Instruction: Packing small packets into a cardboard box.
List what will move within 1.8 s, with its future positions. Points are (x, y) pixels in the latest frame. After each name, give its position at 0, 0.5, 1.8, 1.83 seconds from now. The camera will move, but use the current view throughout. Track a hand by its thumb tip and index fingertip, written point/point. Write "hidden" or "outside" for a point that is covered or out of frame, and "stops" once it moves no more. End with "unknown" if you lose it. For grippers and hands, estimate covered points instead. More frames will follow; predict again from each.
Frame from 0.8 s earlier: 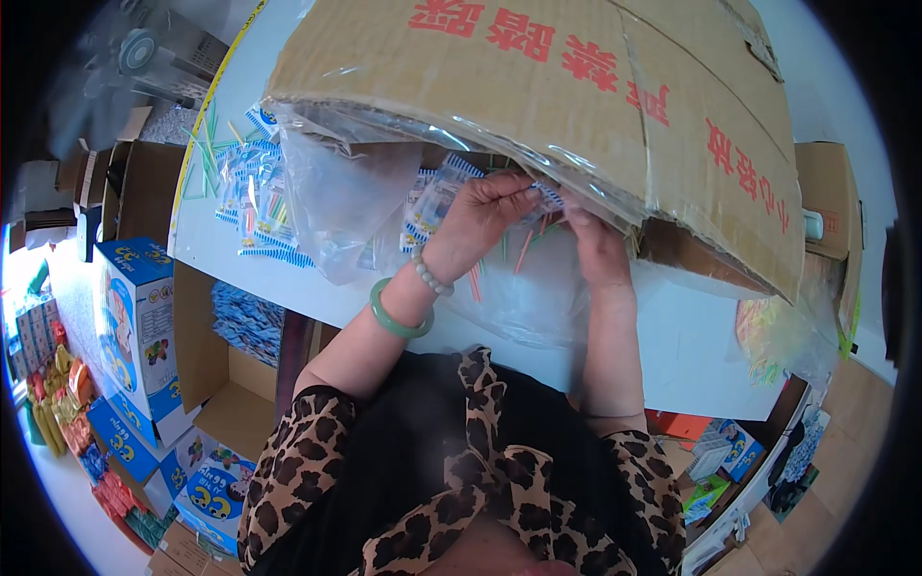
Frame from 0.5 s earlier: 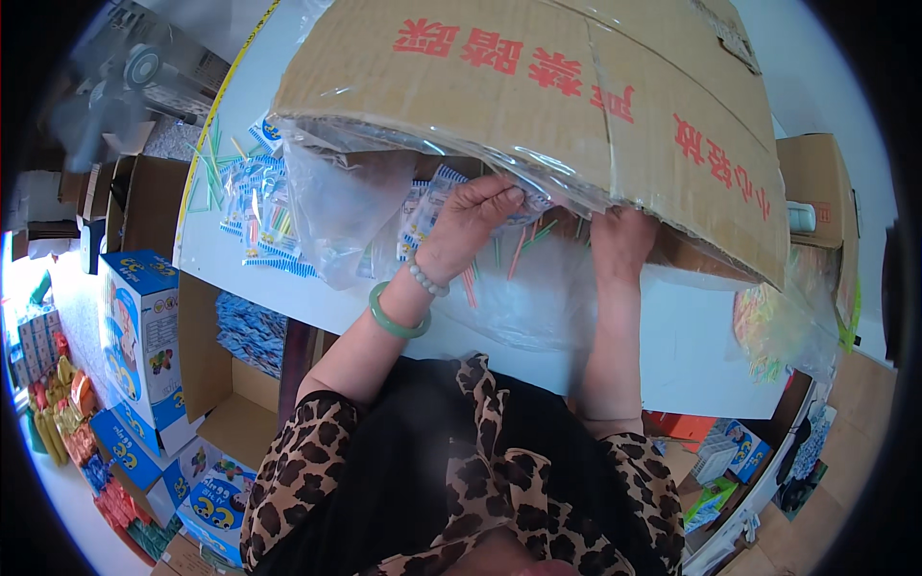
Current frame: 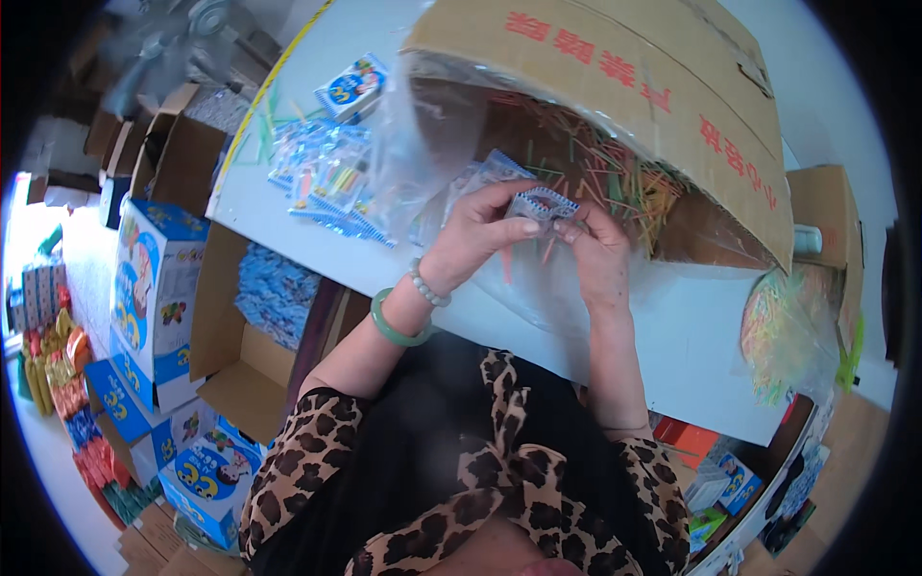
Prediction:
blue and white striped packet: (539, 212) (345, 176) hidden hidden
blue and white striped packet: (490, 180) (490, 180) (547, 260) (546, 262)
left hand: (533, 225)/(543, 196) (347, 172)/(344, 166) (544, 254)/(547, 241) (540, 253)/(543, 241)
right hand: (562, 231)/(561, 227) (515, 215)/(530, 198) (617, 172)/(632, 152) (618, 171)/(631, 150)

